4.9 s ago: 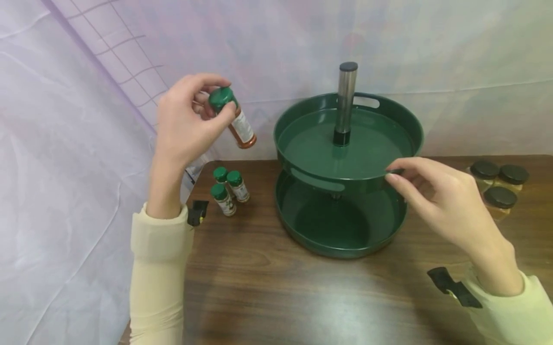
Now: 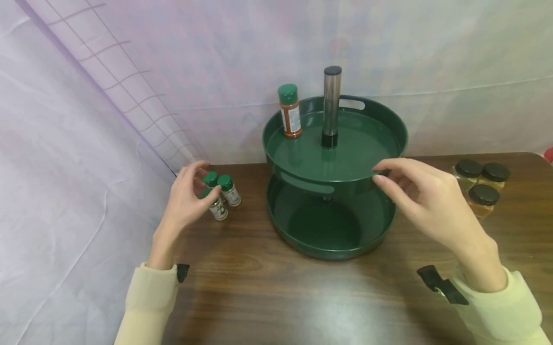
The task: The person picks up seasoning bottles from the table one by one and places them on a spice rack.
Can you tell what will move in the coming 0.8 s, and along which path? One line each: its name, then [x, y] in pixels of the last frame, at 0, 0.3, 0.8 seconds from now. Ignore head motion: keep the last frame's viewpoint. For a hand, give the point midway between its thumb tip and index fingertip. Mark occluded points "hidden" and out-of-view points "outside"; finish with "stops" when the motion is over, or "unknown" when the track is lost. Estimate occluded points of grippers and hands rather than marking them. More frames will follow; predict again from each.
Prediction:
left hand: [212, 175] [207, 184] [209, 196]

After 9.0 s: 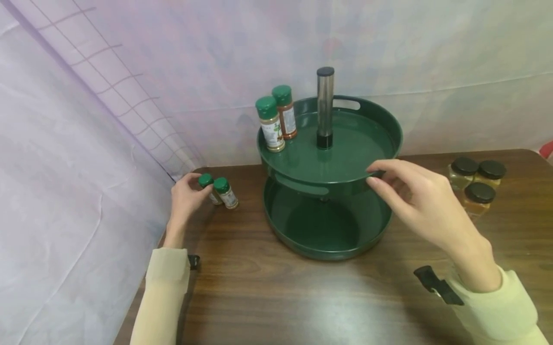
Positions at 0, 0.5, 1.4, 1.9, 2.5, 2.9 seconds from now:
green-capped bottle of olive-tan spice: [211, 189] [200, 183] [194, 158] [201, 139] [226, 113] [256, 110]
left hand: [205, 181] [194, 173] [186, 146] [193, 124] [222, 96] [252, 92]

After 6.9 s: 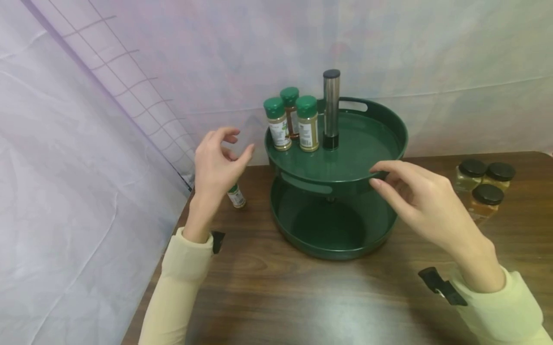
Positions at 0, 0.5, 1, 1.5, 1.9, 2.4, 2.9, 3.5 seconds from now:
green-capped bottle of pale spice: [236, 196] [236, 196] [236, 196] [234, 192] [233, 192] [227, 180] [224, 155] hidden
left hand: [244, 139] [232, 160] [229, 176] [229, 183] [228, 183] [222, 169] [216, 142] unknown

